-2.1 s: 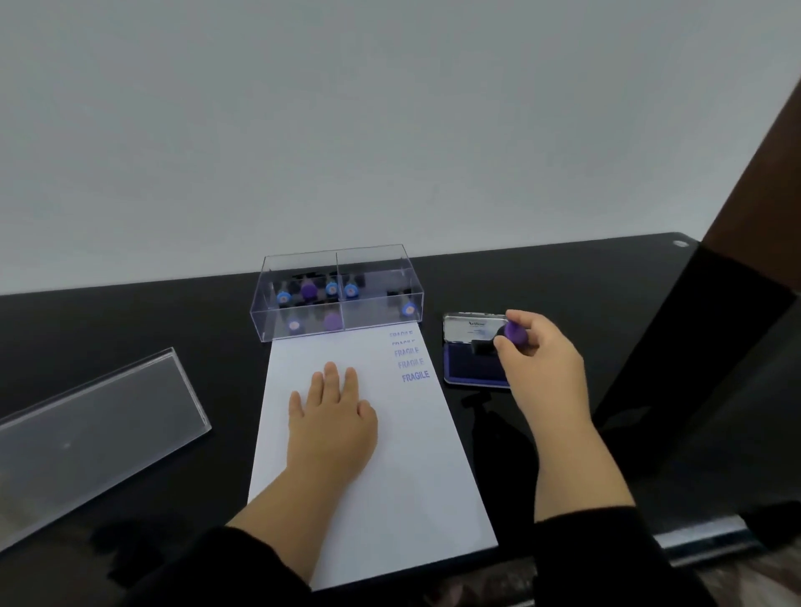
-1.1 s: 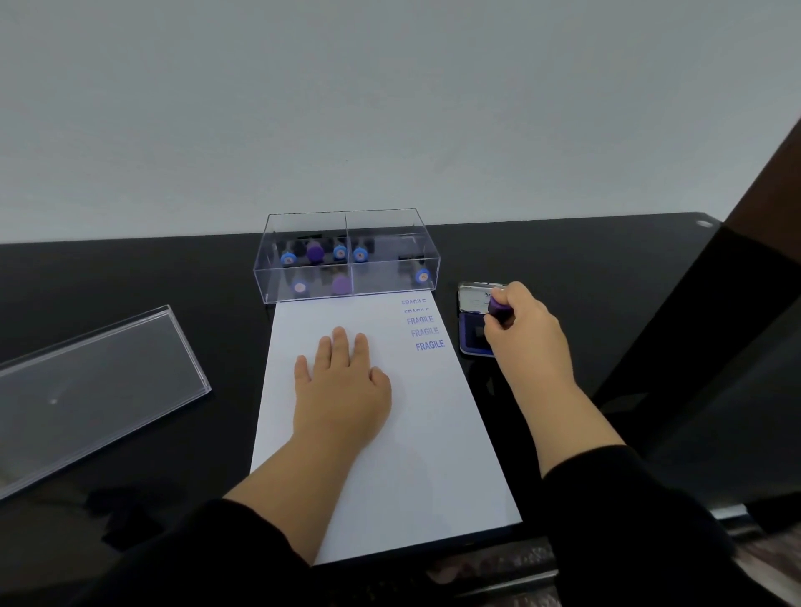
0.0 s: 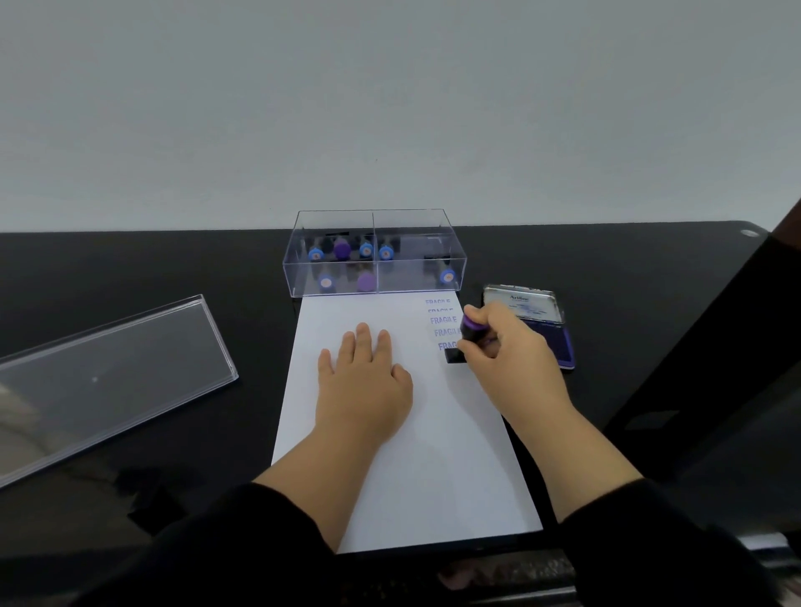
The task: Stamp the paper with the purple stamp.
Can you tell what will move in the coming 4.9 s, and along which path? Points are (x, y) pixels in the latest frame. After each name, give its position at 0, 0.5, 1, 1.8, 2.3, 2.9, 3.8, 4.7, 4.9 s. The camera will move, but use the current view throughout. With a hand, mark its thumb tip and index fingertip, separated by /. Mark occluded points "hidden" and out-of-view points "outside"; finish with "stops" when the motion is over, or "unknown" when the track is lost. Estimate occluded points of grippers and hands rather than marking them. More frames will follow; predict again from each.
purple-topped rubber stamp: (469, 339) (462, 342) (462, 342) (504, 313) (516, 295) (522, 294) (534, 312) (534, 320) (535, 321)
right hand: (465, 336)/(463, 321) (459, 339)/(454, 321) (459, 339)/(457, 318) (493, 312)/(510, 287) (507, 289)/(528, 258) (514, 289)/(532, 258) (532, 313)/(532, 295) (534, 321)/(531, 301) (533, 320)/(532, 301)

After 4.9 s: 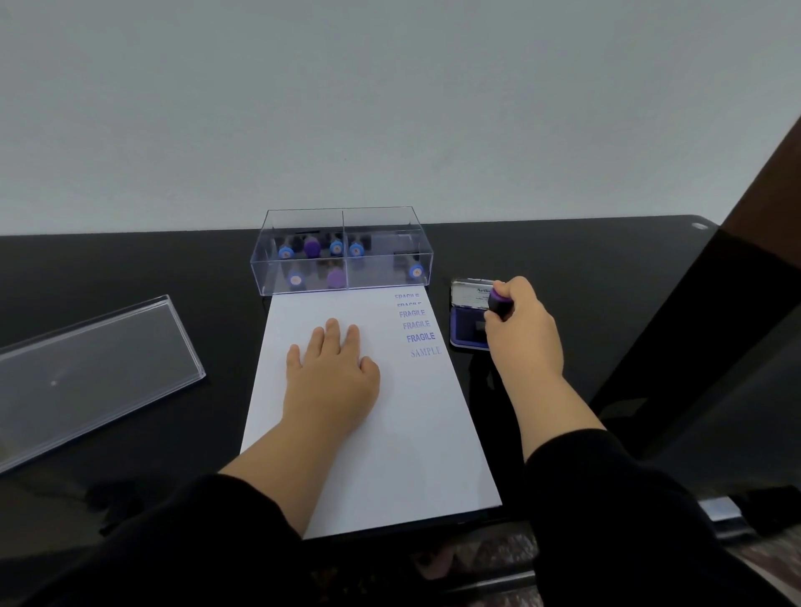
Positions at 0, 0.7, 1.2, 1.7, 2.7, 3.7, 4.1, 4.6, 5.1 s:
purple-topped rubber stamp: (497, 310) (443, 333) (433, 345) (432, 347) (502, 316) (518, 319) (514, 317) (512, 307) (500, 311)
right hand: (495, 309)/(493, 292) (437, 333)/(432, 317) (425, 343)/(423, 329) (426, 346)/(419, 328) (496, 305)/(525, 286) (517, 307)/(543, 295) (512, 307)/(537, 291) (506, 307)/(511, 282) (498, 312)/(496, 289)

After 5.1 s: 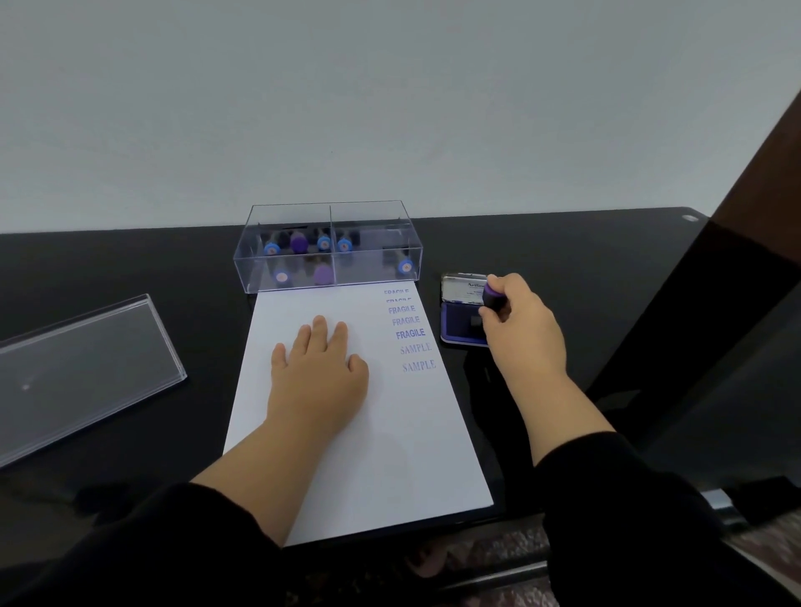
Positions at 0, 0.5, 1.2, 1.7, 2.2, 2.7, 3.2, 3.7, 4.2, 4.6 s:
purple-topped rubber stamp: (491, 305) (491, 306) (481, 300) (432, 354) (427, 361) (428, 362) (427, 363) (504, 321) (500, 323) (491, 323)
right hand: (489, 306)/(486, 283) (491, 305)/(487, 284) (474, 304)/(477, 278) (424, 359)/(421, 326) (418, 366)/(412, 331) (419, 368)/(412, 335) (419, 368)/(413, 337) (502, 309)/(531, 291) (498, 314)/(516, 298) (487, 313)/(513, 289)

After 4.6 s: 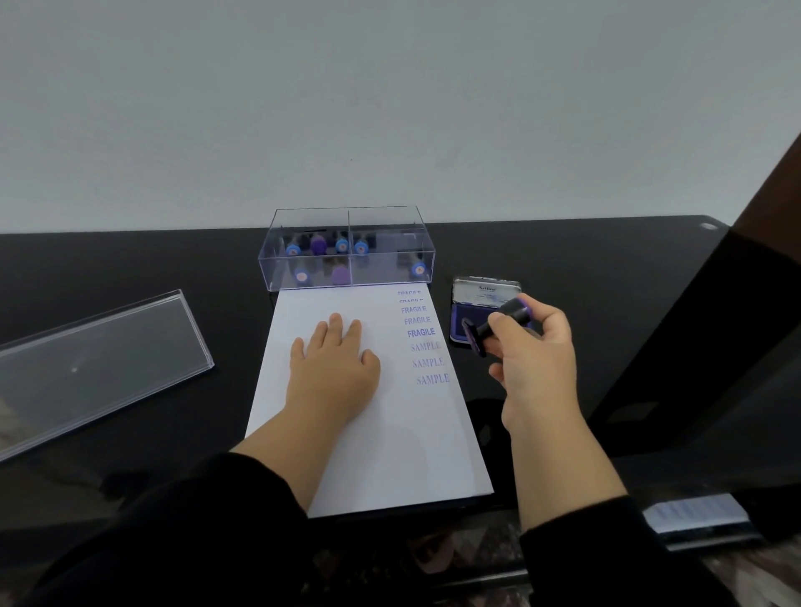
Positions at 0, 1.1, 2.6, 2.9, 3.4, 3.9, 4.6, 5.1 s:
purple-topped rubber stamp: (497, 323) (492, 321) (492, 301) (492, 302) (494, 293) (474, 340) (441, 373) (442, 377)
left hand: (361, 346)/(352, 312) (361, 345)/(352, 311) (363, 345)/(352, 310) (363, 346)/(352, 311) (358, 377)/(354, 339) (354, 385)/(351, 344) stops
right hand: (493, 314)/(518, 291) (487, 308)/(512, 288) (488, 299)/(489, 283) (489, 298)/(490, 284) (491, 292)/(494, 274) (463, 341)/(469, 313) (433, 376)/(427, 347) (435, 379)/(429, 346)

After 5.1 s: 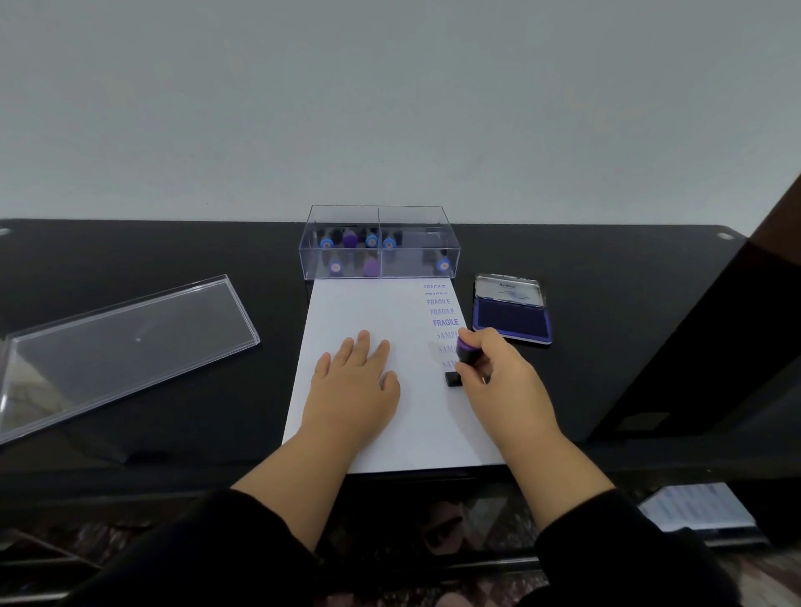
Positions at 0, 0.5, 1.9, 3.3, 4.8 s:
purple-topped rubber stamp: (467, 360) (466, 360) (509, 318) (513, 318) (515, 304)
right hand: (460, 361)/(456, 332) (460, 359)/(457, 332) (496, 316)/(509, 291) (500, 317)/(514, 292) (512, 305)/(513, 288)

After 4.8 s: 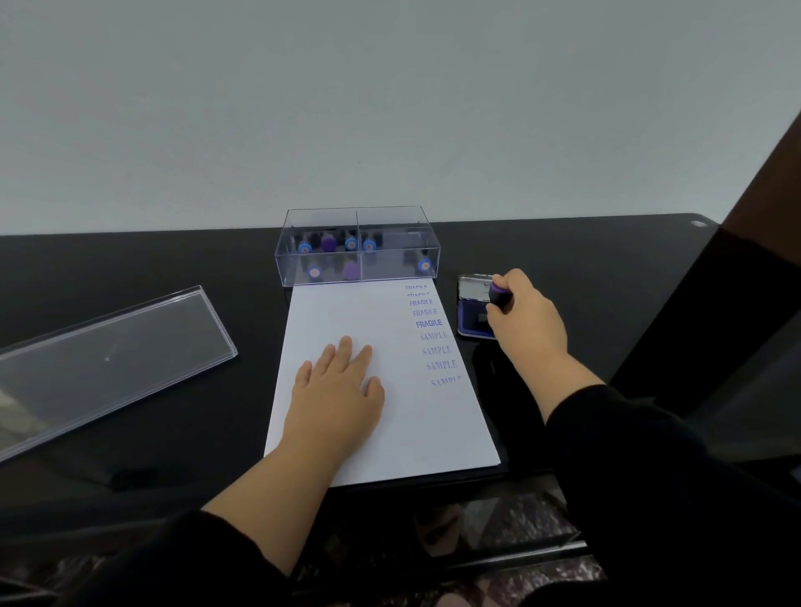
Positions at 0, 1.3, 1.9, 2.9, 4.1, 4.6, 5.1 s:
purple-topped rubber stamp: (497, 302) (508, 332) (497, 334) (458, 375) stops
open purple ink pad: (491, 307) (502, 332) (507, 337) stops
right hand: (494, 303)/(494, 286) (507, 334)/(504, 315) (486, 334)/(490, 319) (449, 377)/(445, 356) (451, 381)/(447, 358) (450, 382)/(446, 365) (451, 379)/(442, 357)

